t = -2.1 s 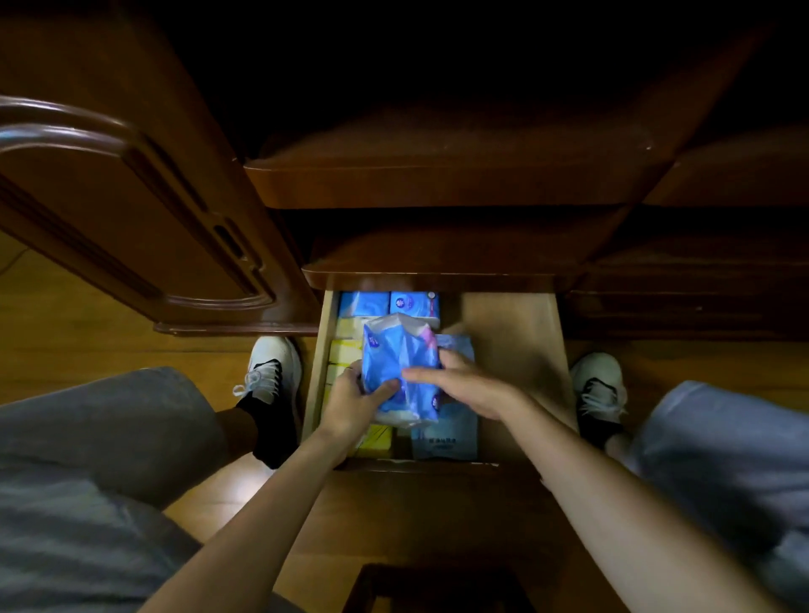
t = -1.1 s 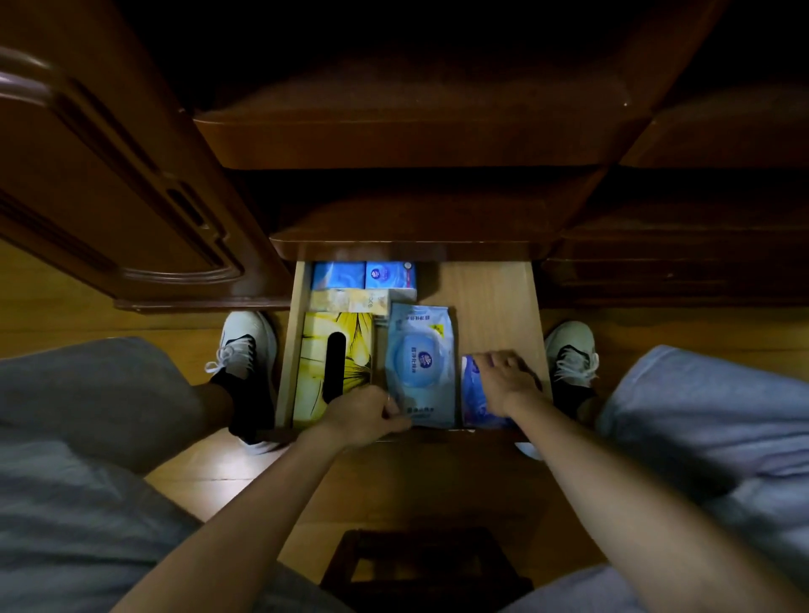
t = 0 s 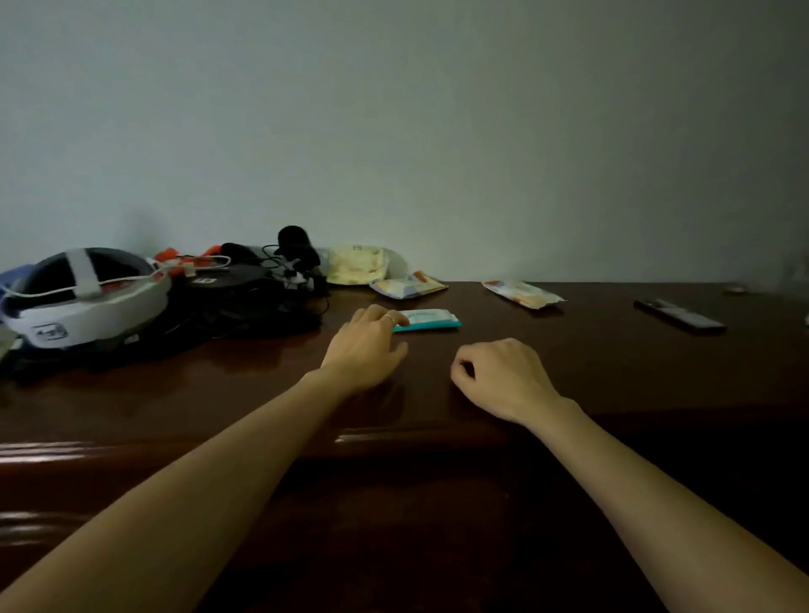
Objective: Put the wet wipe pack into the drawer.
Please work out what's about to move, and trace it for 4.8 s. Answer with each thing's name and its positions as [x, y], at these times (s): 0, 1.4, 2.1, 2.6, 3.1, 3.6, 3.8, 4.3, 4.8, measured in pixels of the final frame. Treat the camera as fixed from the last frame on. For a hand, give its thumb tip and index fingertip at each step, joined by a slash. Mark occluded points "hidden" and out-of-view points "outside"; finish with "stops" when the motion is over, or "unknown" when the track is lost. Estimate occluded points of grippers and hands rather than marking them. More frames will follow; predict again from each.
pastel patterned wet wipe pack: [408, 287] [364, 329] [320, 399] [282, 509] [268, 556] [332, 566] [352, 597] outside outside
pastel patterned wet wipe pack: [522, 293] [524, 326] [470, 397] [456, 435] [376, 558] [370, 511] [398, 517] outside outside
left hand: [407, 343]/[406, 316] [337, 355]/[340, 345] [312, 436]/[294, 402] [324, 573]/[292, 520] [215, 575]/[304, 504] [332, 541]/[353, 483] [340, 563]/[285, 490] outside outside
right hand: [448, 365]/[454, 373] [514, 363]/[528, 359] [443, 420]/[454, 376] [490, 474]/[485, 466] [410, 563]/[408, 536] [356, 533]/[365, 483] [375, 564]/[386, 521] outside outside

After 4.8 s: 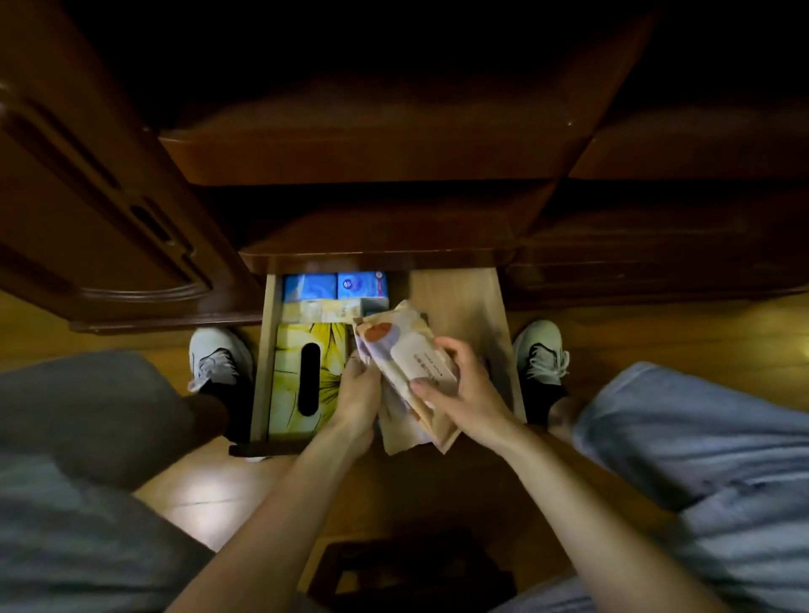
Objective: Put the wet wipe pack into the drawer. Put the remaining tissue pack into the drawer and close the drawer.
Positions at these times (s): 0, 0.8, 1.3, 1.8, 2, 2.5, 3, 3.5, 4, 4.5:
pastel patterned wet wipe pack: [394, 394] [320, 371] [359, 367] [389, 371] stops
pastel patterned wet wipe pack: [413, 370] [391, 373] [399, 360] hidden hidden hidden hidden hidden hidden hidden
left hand: [385, 356]/[398, 359] [296, 347]/[298, 349] [347, 342]/[347, 348] [322, 367]/[319, 359] [344, 388]/[331, 366] [338, 231]/[340, 208] outside outside outside outside
right hand: [411, 383]/[426, 345] [405, 372]/[413, 342] [372, 358]/[372, 353] [397, 368]/[403, 361] [400, 361]/[412, 350] [435, 211]/[423, 192] outside outside outside outside

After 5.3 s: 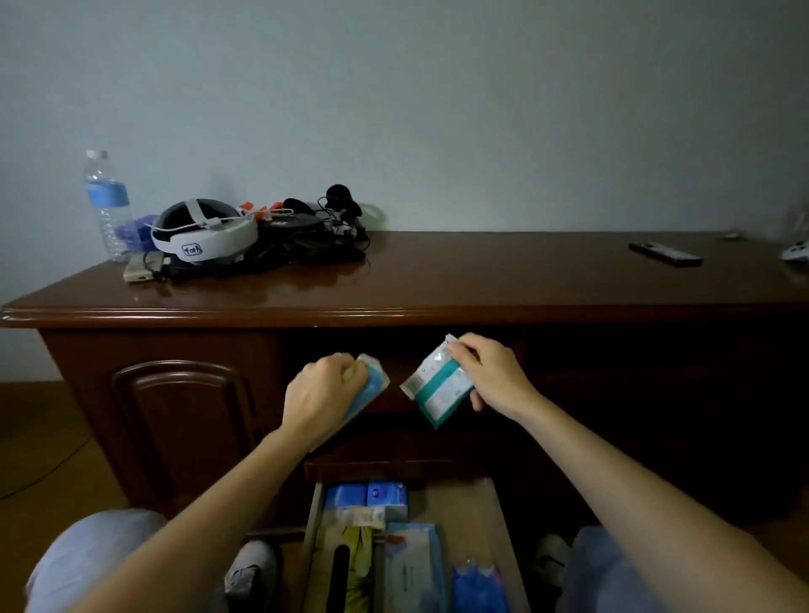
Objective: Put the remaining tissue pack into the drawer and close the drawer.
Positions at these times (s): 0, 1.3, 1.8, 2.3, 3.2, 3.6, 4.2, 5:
small white and teal wipe pack: [440, 382] [434, 536] [405, 576] [404, 568] [402, 548] stops
pale yellow tissue pack: [354, 396] [356, 522] [342, 517] [400, 501] [423, 499] [407, 492] [445, 486] [439, 490]
left hand: [361, 361]/[351, 383] [369, 529]/[372, 531] [339, 540]/[344, 518] [400, 501]/[393, 464] [424, 553]/[419, 541] [416, 549]/[408, 544] [372, 562]/[368, 551] [369, 572]/[362, 555]
right hand: [451, 340]/[449, 358] [441, 523]/[442, 523] [413, 559]/[433, 556] [414, 539]/[417, 514] [433, 524]/[432, 494] [436, 549]/[435, 541] [477, 496]/[484, 494] [465, 544]/[460, 532]

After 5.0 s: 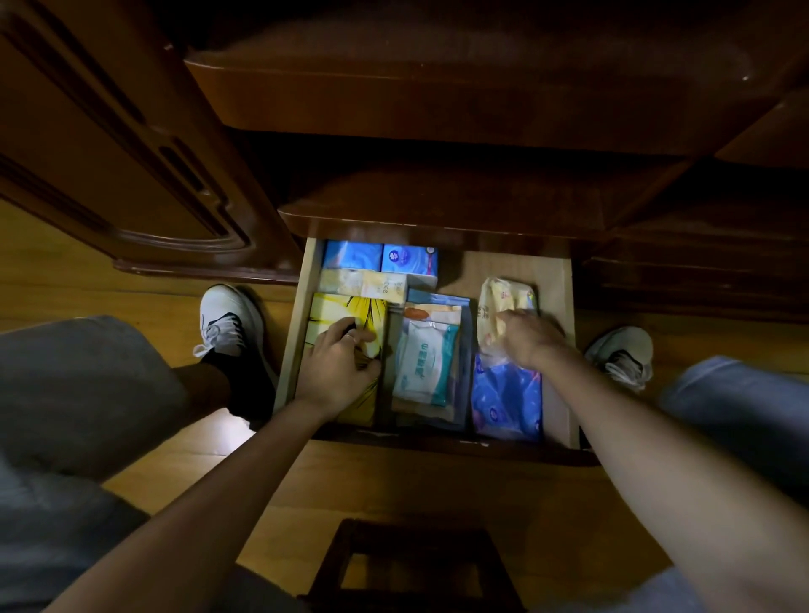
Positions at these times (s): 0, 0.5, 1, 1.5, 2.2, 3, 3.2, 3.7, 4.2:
pale yellow tissue pack: [507, 317] [517, 339] [517, 339] [517, 339] [517, 339] [517, 339] [517, 339] [517, 339] hidden
wooden drawer: [432, 344] [432, 344] [432, 344] [432, 355] [432, 332] [433, 314] [436, 312] [442, 303] [438, 268]
left hand: [378, 360]/[371, 337] [379, 367]/[371, 340] [383, 379]/[372, 346] [341, 429]/[358, 420] [338, 390]/[355, 379] [329, 351]/[269, 334] [285, 339]/[282, 345] [293, 330]/[306, 332] [346, 288]/[309, 285]
right hand: [507, 333]/[502, 315] [481, 391]/[488, 326] [491, 395]/[492, 330] [484, 474]/[480, 443] [482, 413]/[469, 398] [536, 354]/[587, 328] [584, 365]/[561, 379] [591, 351]/[545, 358] [520, 292]/[534, 301]

